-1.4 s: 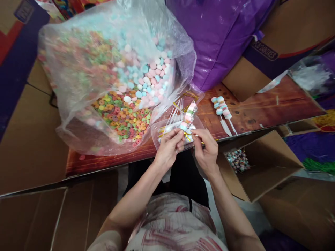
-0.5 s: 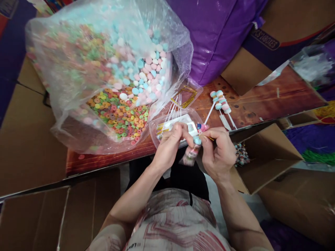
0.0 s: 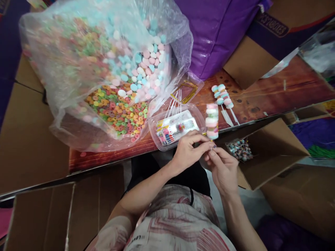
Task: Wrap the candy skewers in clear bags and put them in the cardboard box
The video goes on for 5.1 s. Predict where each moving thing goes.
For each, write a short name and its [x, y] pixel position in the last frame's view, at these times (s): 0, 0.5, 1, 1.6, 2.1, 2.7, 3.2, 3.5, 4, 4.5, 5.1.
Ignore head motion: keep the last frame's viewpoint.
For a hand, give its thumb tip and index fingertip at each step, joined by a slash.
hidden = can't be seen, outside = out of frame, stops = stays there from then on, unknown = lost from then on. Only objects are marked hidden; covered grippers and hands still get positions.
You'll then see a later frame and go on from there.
wrapped candy skewer: [212, 123] [253, 143] hidden hidden hidden hidden hidden hidden hidden hidden hidden
pastel candy skewer: [226, 96] [226, 96] [226, 96] [226, 96] [229, 97] [215, 117] [204, 131] [195, 129] [190, 130] [187, 127] [184, 125]
clear printed candy bag: hidden [183, 124] [176, 117] [187, 130] [187, 119] [180, 115] [180, 120] [182, 121] [182, 123] [182, 121] [180, 120]
left hand: [219, 143]/[214, 148] [176, 124]/[179, 125] [174, 109]/[173, 115] [193, 120]/[187, 125] [183, 115]/[176, 122] [175, 109]/[171, 116] [174, 112]/[170, 117] [175, 112]/[173, 116] [181, 115]/[177, 118] stops
right hand: [209, 151]/[207, 152] [233, 142]/[226, 141] [185, 132]/[188, 127] [202, 124]/[201, 139] [222, 111]/[221, 119] [230, 129]/[226, 132] [223, 140]/[219, 145] [213, 138]/[210, 142] [206, 141]/[203, 145] [200, 138]/[199, 145] [200, 136]/[198, 143]

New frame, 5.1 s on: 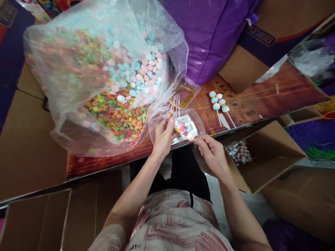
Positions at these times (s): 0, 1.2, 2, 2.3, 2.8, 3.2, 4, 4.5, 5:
pastel candy skewer: [182, 129] [172, 122] [157, 108] [144, 111] [156, 102] [157, 98] [185, 114] [190, 116] [195, 119]
clear printed candy bag: [177, 124] [173, 122] [161, 113] [150, 118] [160, 110] [161, 105] [185, 115] [191, 118] [195, 120]
gold twist tie: hidden hidden hidden hidden hidden [178, 104] [183, 129] [183, 132] [185, 133]
left hand: [177, 117]/[175, 123] [179, 119]/[179, 124] [173, 123]/[177, 122] [159, 127]/[164, 125] [165, 118]/[162, 125] [166, 115]/[164, 124] [186, 130]/[177, 130] [185, 130]/[180, 132] [189, 133]/[188, 131]
right hand: [197, 139]/[196, 146] [187, 143]/[187, 150] [176, 133]/[175, 141] [164, 128]/[169, 143] [175, 102]/[177, 107] [180, 88]/[178, 89] [187, 130]/[185, 133] [185, 132]/[186, 137] [186, 133]/[189, 135]

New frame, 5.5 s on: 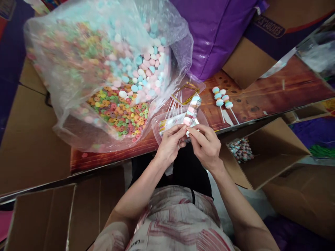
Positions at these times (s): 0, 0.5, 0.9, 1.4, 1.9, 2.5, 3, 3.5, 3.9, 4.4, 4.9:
pastel candy skewer: [192, 112] [193, 112] [204, 128] [251, 129] hidden hidden hidden hidden hidden hidden hidden
pastel candy skewer: [218, 96] [218, 96] [218, 96] [218, 96] [218, 96] [218, 96] [218, 96] [218, 96] [218, 96] [218, 96] [207, 110]
clear printed candy bag: [192, 113] [193, 113] [204, 130] [249, 131] hidden hidden hidden hidden hidden hidden hidden
clear printed candy bag: hidden hidden hidden [185, 125] [183, 126] [177, 120] [182, 125] [184, 124] [186, 122] [177, 118] [172, 114]
gold twist tie: [188, 128] [190, 129] [202, 136] [240, 143] hidden hidden hidden hidden hidden hidden hidden
left hand: [193, 127]/[188, 129] [189, 119]/[193, 124] [200, 129]/[202, 144] [193, 133]/[196, 130] [176, 120]/[178, 122] [177, 114]/[176, 115] [184, 119]/[179, 123] [178, 118]/[176, 124] [181, 116]/[178, 122] [171, 110]/[165, 120] [161, 104]/[160, 114]
right hand: [193, 134]/[186, 131] [196, 129]/[191, 132] [211, 137]/[207, 140] [234, 148]/[228, 150] [210, 138]/[206, 138] [180, 127]/[181, 129] [194, 121]/[193, 136] [191, 122]/[191, 126] [200, 119]/[205, 135] [219, 108]/[221, 109] [221, 125]/[219, 126]

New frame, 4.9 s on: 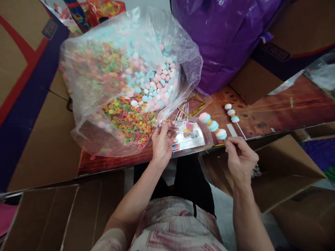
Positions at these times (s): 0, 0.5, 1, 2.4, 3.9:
pastel candy skewer: [213, 125] [201, 138] [199, 140] [199, 139] [177, 133]
clear printed candy bag: [178, 126] [175, 128] [170, 129] [170, 129] [176, 132]
left hand: [169, 117]/[167, 125] [167, 118]/[165, 124] [159, 116]/[160, 124] [159, 117]/[160, 126] [179, 124]/[180, 130]
right hand: [226, 141]/[224, 142] [221, 150]/[217, 150] [216, 150]/[215, 151] [213, 152]/[210, 152] [190, 148]/[191, 156]

